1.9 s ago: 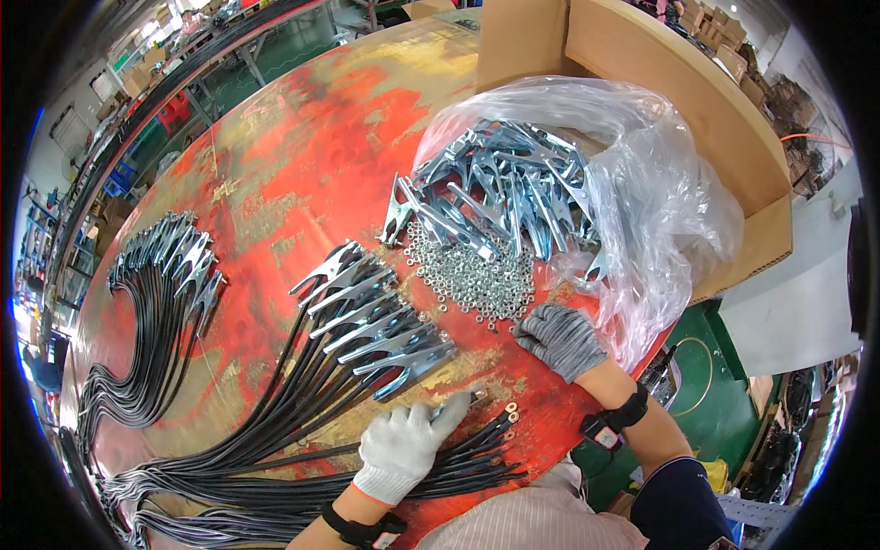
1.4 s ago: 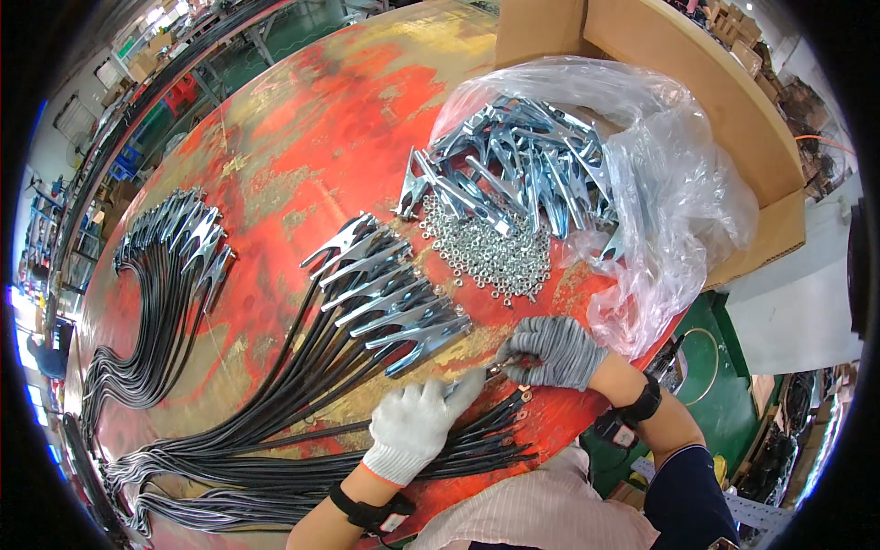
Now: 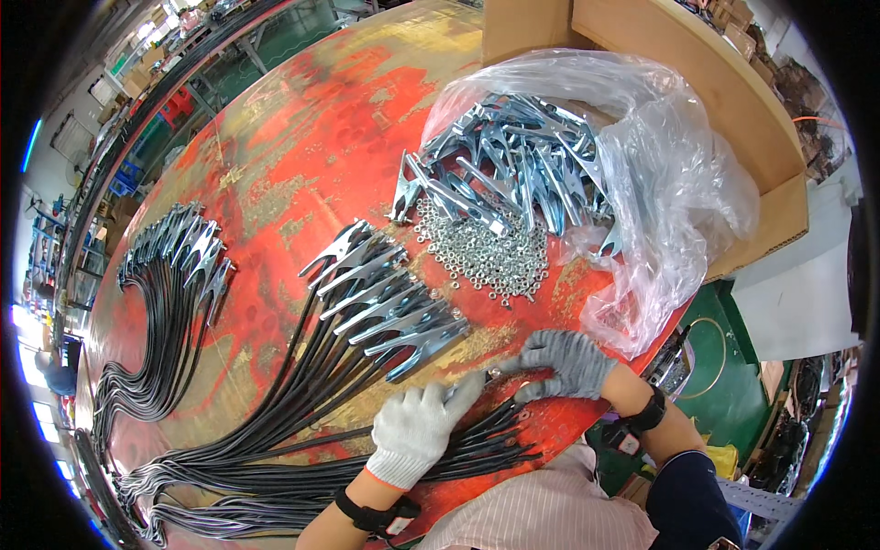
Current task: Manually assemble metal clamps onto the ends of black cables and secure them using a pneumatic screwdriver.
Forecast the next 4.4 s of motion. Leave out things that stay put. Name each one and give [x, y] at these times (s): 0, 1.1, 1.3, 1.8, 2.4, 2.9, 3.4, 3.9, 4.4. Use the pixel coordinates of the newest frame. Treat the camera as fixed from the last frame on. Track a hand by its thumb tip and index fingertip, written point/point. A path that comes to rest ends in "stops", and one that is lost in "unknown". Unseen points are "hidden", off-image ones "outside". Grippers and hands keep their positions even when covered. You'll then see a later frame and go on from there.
silver metal spring clamp: [462, 386] [418, 338] [426, 346] stops
silver metal spring clamp: [461, 203] [470, 195] [524, 198] [517, 233] [569, 296] [588, 315] [591, 332] [531, 408] [516, 422]
black cable with ring terminal: [305, 444] [280, 448] [286, 441] stops
black cable with ring terminal: hidden hidden hidden [263, 465] [297, 468] [317, 471] [321, 470] [302, 471] [306, 475]
left hand: [447, 404]/[474, 375] [427, 391]/[413, 343] [375, 430]/[362, 399] [227, 482]/[222, 474] [276, 480]/[276, 475] [457, 473]/[457, 449] [464, 424]/[460, 406] [411, 424]/[413, 409] [434, 453]/[445, 434]
right hand: [520, 399]/[505, 360] [515, 238]/[513, 215] [569, 227]/[567, 202] [558, 238]/[564, 203] [597, 307]/[610, 280] [608, 324]/[611, 298] [626, 345]/[609, 312] [553, 417]/[540, 388] [547, 427]/[532, 404]

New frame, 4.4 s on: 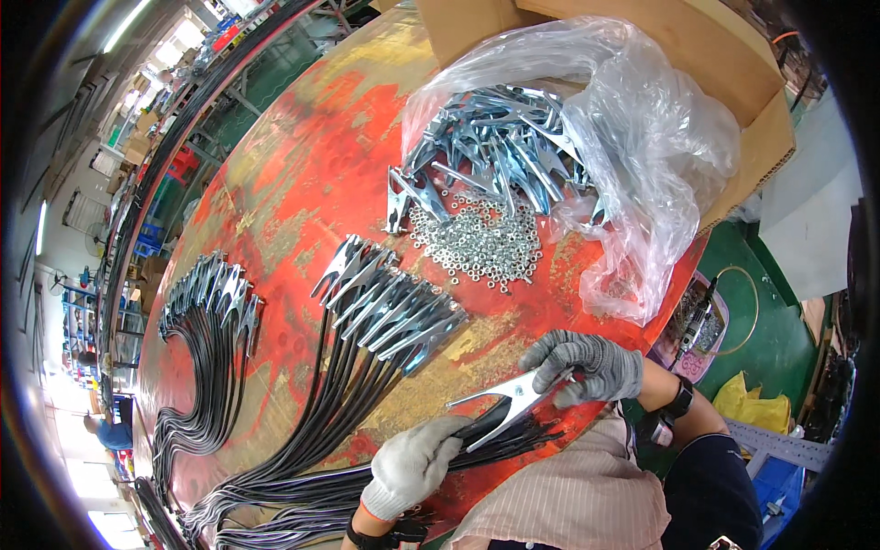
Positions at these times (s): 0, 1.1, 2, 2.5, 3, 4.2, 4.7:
silver metal spring clamp: [512, 403] [493, 431] [465, 445] [463, 438] [469, 374] stops
black cable with ring terminal: [337, 472] [327, 466] [325, 472] [324, 470] [347, 448] stops
left hand: [452, 441]/[461, 422] [451, 456]/[456, 436] [451, 463]/[448, 448] [451, 454]/[447, 439] [462, 387]/[482, 359] [469, 386]/[489, 360] [469, 386]/[489, 361]
right hand: [553, 406]/[532, 384] [521, 426]/[504, 407] [504, 429]/[473, 409] [498, 386]/[474, 398] [503, 350]/[495, 345] [519, 363]/[515, 346] [509, 372]/[509, 347]

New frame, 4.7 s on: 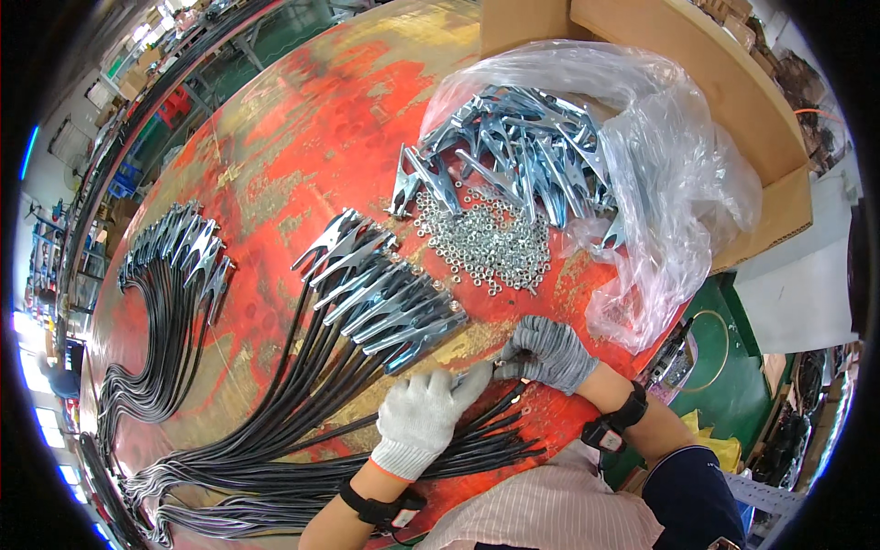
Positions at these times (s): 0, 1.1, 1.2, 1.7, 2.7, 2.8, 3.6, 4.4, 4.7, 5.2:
silver metal spring clamp: [462, 379] [436, 336] [437, 332] [437, 347] stops
silver metal spring clamp: [436, 181] [441, 174] [443, 173] [525, 174] [579, 310] [581, 314] [519, 438] [473, 467] [457, 464] [456, 444]
black cable with ring terminal: [314, 440] [299, 438] stops
left hand: [456, 391]/[482, 368] [450, 343]/[448, 302] [451, 339]/[448, 297] [391, 431]/[371, 400] [369, 466]/[369, 457] [398, 467]/[401, 456] [445, 440]/[445, 423] [439, 474]/[442, 453] [431, 475]/[441, 453] [427, 461]/[423, 445]
right hand: [500, 382]/[501, 356] [464, 225]/[472, 204] [463, 218]/[473, 200] [605, 232]/[599, 213] [618, 318]/[626, 290] [613, 319]/[623, 293] [543, 428]/[539, 415] [502, 450]/[487, 432] [486, 461]/[463, 437] [500, 425]/[468, 413]

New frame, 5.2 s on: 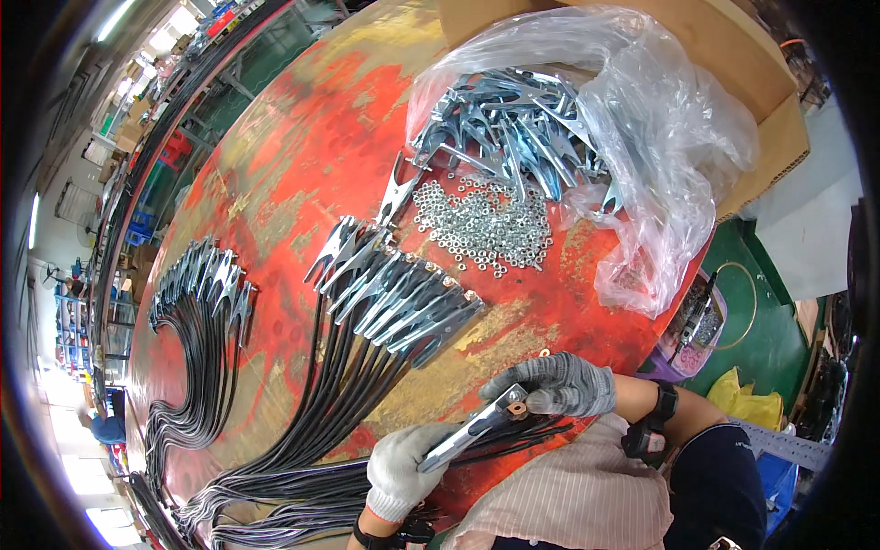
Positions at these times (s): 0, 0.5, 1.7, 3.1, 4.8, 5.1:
silver metal spring clamp: [474, 428] [471, 421] [475, 369] [477, 368] [447, 349] [447, 349]
silver metal spring clamp: [397, 191] [397, 191] [397, 191] [397, 191] [537, 209] [526, 280]
black cable with ring terminal: [327, 463] [328, 461] [356, 433] [356, 432] [336, 441] [336, 441]
left hand: [455, 448]/[450, 432] [462, 444]/[453, 422] [476, 384]/[495, 354] [478, 385]/[494, 354] [287, 481]/[279, 472] [450, 437]/[453, 423]
right hand: [516, 405]/[486, 396] [506, 375]/[480, 380] [518, 332]/[517, 314] [537, 362]/[525, 341] [538, 199]/[528, 191] [558, 239]/[542, 221]

